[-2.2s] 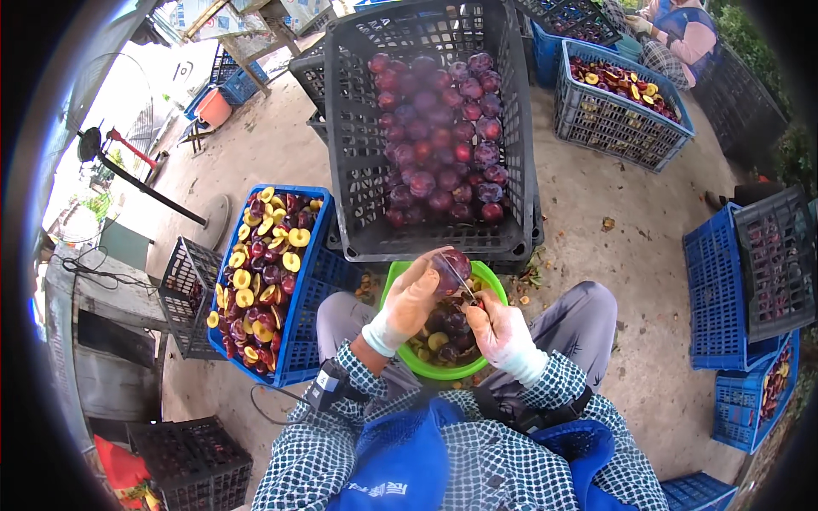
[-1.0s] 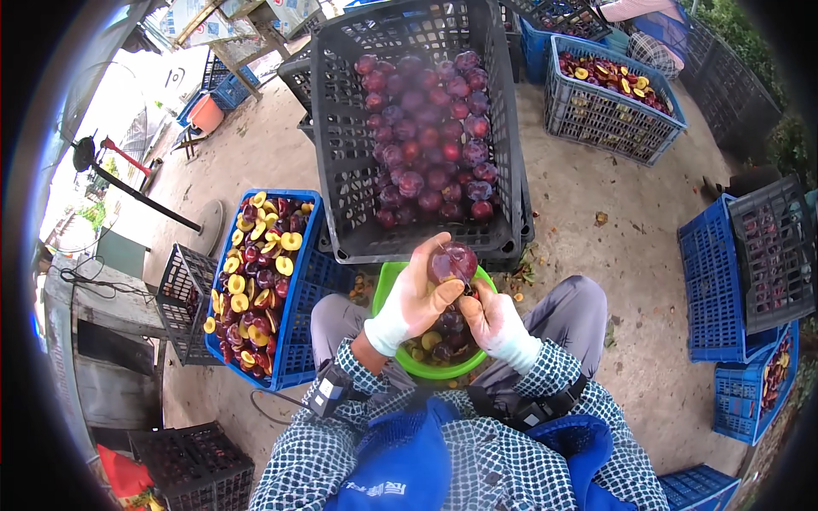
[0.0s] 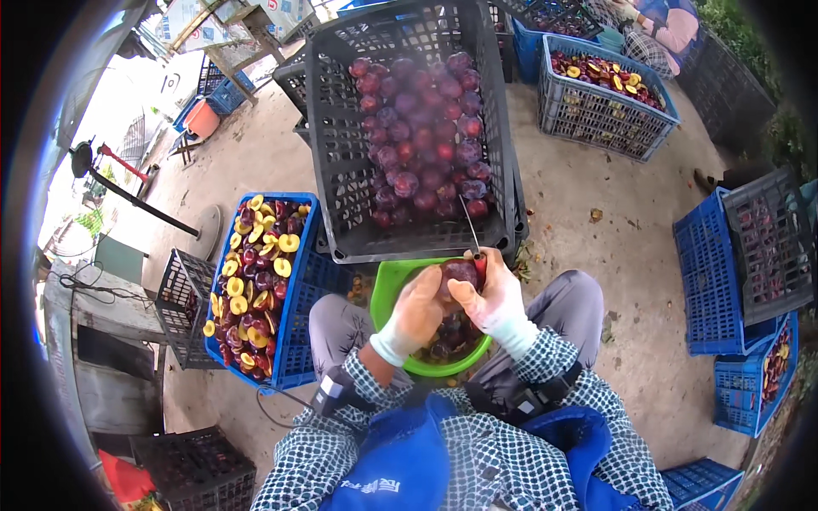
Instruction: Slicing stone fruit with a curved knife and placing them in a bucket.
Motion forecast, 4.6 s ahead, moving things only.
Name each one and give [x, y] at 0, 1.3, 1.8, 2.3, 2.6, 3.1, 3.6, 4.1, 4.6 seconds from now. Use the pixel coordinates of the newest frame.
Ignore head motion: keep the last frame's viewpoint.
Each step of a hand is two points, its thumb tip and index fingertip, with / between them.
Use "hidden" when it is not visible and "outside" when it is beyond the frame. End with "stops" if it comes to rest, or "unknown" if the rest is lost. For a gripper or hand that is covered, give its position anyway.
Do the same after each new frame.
red-handled curved knife: [477, 248] [483, 249] [495, 236] [480, 244] [478, 247] [460, 274] [462, 280] [460, 284] [455, 283]
purple plum: [460, 278] [420, 271] hidden hidden hidden hidden hidden hidden hidden
purple plum: hidden hidden [426, 176] [445, 260] [436, 267] [435, 280] [444, 274] [428, 263] [433, 266]
dark red plum: hidden hidden hidden [430, 294] [429, 306] [430, 320] [435, 320] [413, 307] [415, 308]
left hand: [427, 267]/[452, 260] [408, 222]/[436, 236] [418, 168]/[417, 173] [428, 245]/[449, 241] [426, 261]/[452, 258] [416, 266]/[452, 276] [421, 263]/[455, 271] [423, 270]/[431, 247] [424, 271]/[445, 260]
right hand: [452, 279]/[473, 258] [465, 258]/[469, 238] [488, 242]/[479, 237] [473, 258]/[467, 256] [475, 265]/[465, 269] [456, 289]/[465, 291] [452, 288]/[464, 290] [456, 297]/[464, 292] [449, 296]/[459, 292]

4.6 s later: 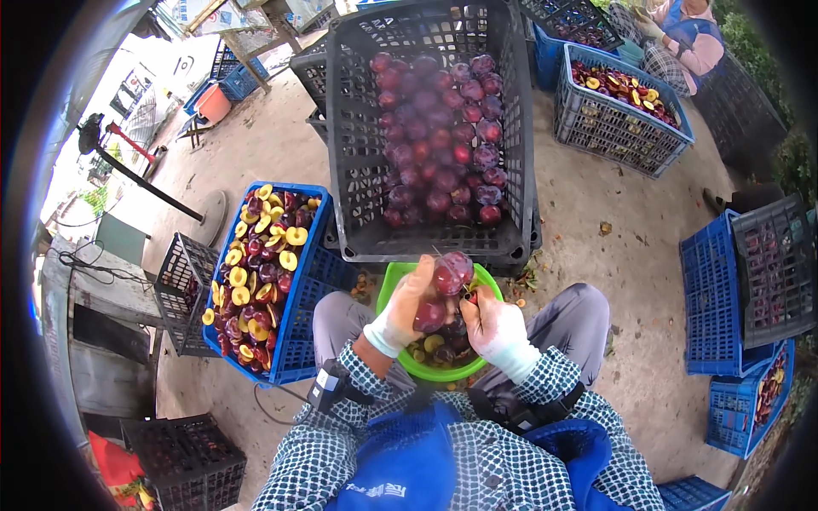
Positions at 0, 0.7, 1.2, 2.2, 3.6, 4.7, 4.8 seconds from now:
red-handled curved knife: [465, 289] [461, 289] [483, 260] [483, 262] [476, 194] stops
purple plum: [451, 272] [447, 271] [470, 292] [462, 316] hidden hidden hidden
dark red plum: [429, 314] [435, 321] [446, 343] [409, 357] hidden hidden hidden
left hand: [443, 278]/[462, 267] [451, 283]/[446, 259] [450, 288]/[468, 284] [454, 298]/[472, 332] [230, 196]/[226, 210] [430, 283]/[433, 276] [430, 285]/[434, 279]
right hand: [464, 303]/[473, 300] [459, 310]/[469, 305] [469, 292]/[487, 271] [469, 295]/[459, 288] [475, 314]/[476, 304] [466, 306]/[469, 293] [463, 307]/[466, 295]

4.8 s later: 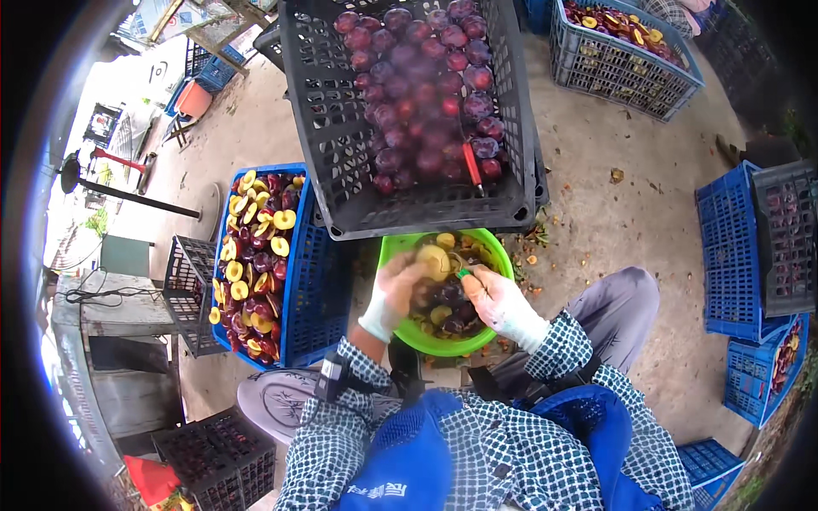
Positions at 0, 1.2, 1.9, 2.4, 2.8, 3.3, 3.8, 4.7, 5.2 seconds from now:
green-handled pitting tool: [464, 273] [460, 317] [471, 275] [460, 281] [448, 296] [444, 314] [457, 289] [452, 286] [454, 294]
yellow-fleshed plum half: [432, 263] [442, 286] hidden hidden hidden hidden hidden hidden hidden
yellow-fleshed plum half: hidden hidden hidden [431, 270] [428, 281] [431, 294] hidden hidden hidden
yellow-fleshed plum half: hidden hidden hidden hidden [430, 260] [430, 260] [430, 260] [433, 272] [440, 281]
left hand: [423, 260]/[428, 251] [413, 265]/[447, 267] [408, 278]/[395, 262] [413, 275]/[430, 260] [403, 264]/[435, 267] [408, 262]/[442, 281] [409, 256]/[411, 251] [413, 257]/[441, 254] [423, 259]/[449, 269]
right hand: [462, 284]/[465, 268] [449, 296]/[451, 328] [461, 281]/[471, 293] [454, 292]/[461, 294] [443, 304]/[452, 304] [439, 312]/[441, 334] [456, 283]/[454, 307] [449, 295]/[457, 298] [447, 302]/[450, 308]

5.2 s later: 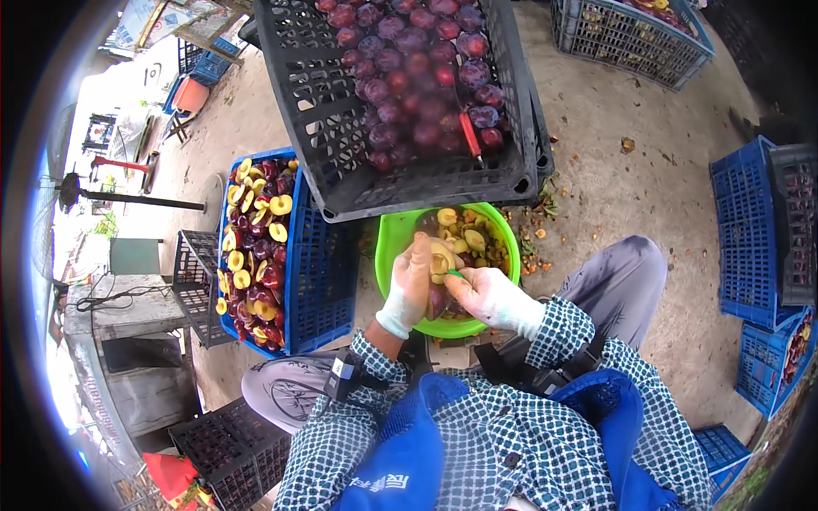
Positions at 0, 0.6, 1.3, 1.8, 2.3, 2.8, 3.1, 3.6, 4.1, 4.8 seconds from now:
green-handled pitting tool: [455, 273] [461, 302] [460, 263] [476, 239] [454, 275] [448, 277] [446, 281] [448, 310] [467, 254] [456, 264]
yellow-fleshed plum half: [440, 259] [439, 269] [302, 255] hidden hidden hidden hidden hidden hidden hidden
yellow-fleshed plum half: hidden hidden hidden hidden [427, 261] [430, 270] [427, 269] [425, 273] [402, 273] [427, 286]
left hand: [419, 237]/[449, 246] [417, 251]/[448, 255] [276, 245]/[305, 250] [409, 278]/[399, 262] [410, 255]/[423, 247] [396, 241]/[438, 250] [385, 238]/[435, 246] [379, 241]/[437, 255] [380, 236]/[411, 247] [415, 249]/[442, 239]
right hand: [447, 282]/[452, 287] [450, 281]/[456, 312] [458, 258]/[462, 289] [472, 241]/[473, 268] [451, 285]/[461, 283] [443, 288]/[450, 280] [441, 291]/[447, 283] [440, 293]/[446, 323] [461, 263]/[469, 270] [454, 272]/[461, 273]

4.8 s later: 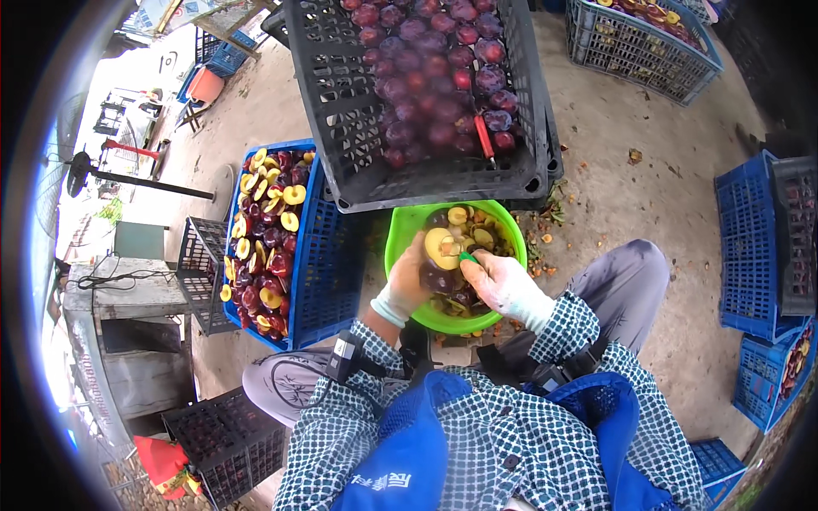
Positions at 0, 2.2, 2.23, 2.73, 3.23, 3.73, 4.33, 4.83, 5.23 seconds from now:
green-handled pitting tool: [467, 258] [464, 297] [466, 299] [462, 266] [482, 255] [483, 249] [486, 240] [463, 268] [457, 278]
yellow-fleshed plum half: [437, 278] [431, 300] [433, 300] hidden hidden hidden hidden hidden hidden
yellow-fleshed plum half: [442, 248] [452, 261] [455, 262] [318, 253] hidden hidden hidden hidden hidden
yellow-fleshed plum half: hidden hidden hidden hidden hidden hidden [456, 253] [438, 260] [440, 265]
left hand: [427, 241]/[453, 234] [437, 239]/[460, 248] [440, 239]/[463, 249] [289, 239]/[309, 248] [207, 291]/[222, 285] [444, 302]/[448, 284] [428, 243]/[462, 241] [408, 241]/[447, 249] [404, 239]/[449, 251]
right hand: [464, 266]/[470, 268] [456, 279]/[458, 308] [457, 279]/[460, 309] [466, 264]/[464, 296] [482, 245]/[477, 275] [481, 252]/[484, 274] [485, 246]/[470, 258] [461, 282]/[471, 277] [453, 290]/[460, 288]

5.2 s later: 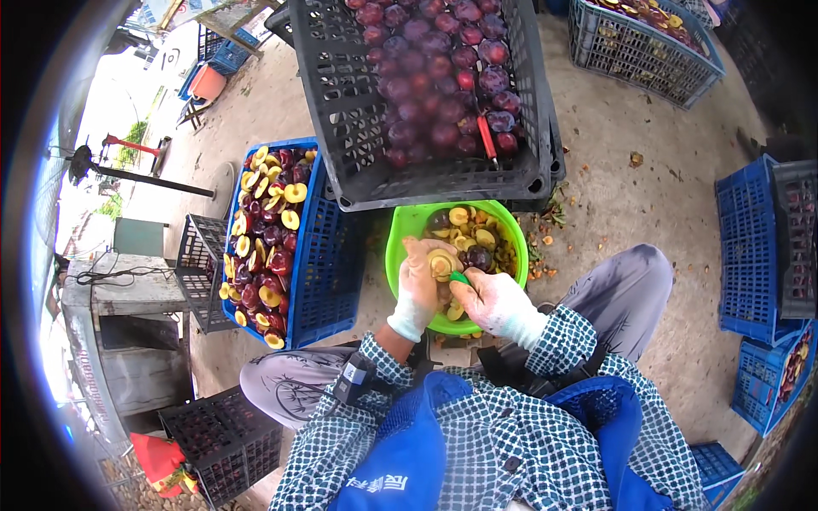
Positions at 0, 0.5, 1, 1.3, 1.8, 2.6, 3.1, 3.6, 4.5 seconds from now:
green-handled pitting tool: [458, 277] [459, 295] [473, 259] [493, 249] [481, 256] [471, 269] [475, 284] [494, 244] [470, 267]
left hand: [406, 237]/[450, 251] [409, 229]/[453, 246] [460, 224]/[457, 213] [460, 233]/[448, 219] [443, 234]/[462, 228] [430, 230]/[465, 242] [416, 219]/[461, 234] [359, 243]/[353, 226] [421, 227]/[458, 232]
right hand: [454, 290]/[461, 287] [462, 281]/[461, 315] [470, 268]/[465, 279] [484, 255]/[488, 270] [476, 266]/[488, 268] [464, 278]/[471, 277] [476, 268]/[475, 304] [487, 250]/[487, 266] [461, 274]/[470, 276]

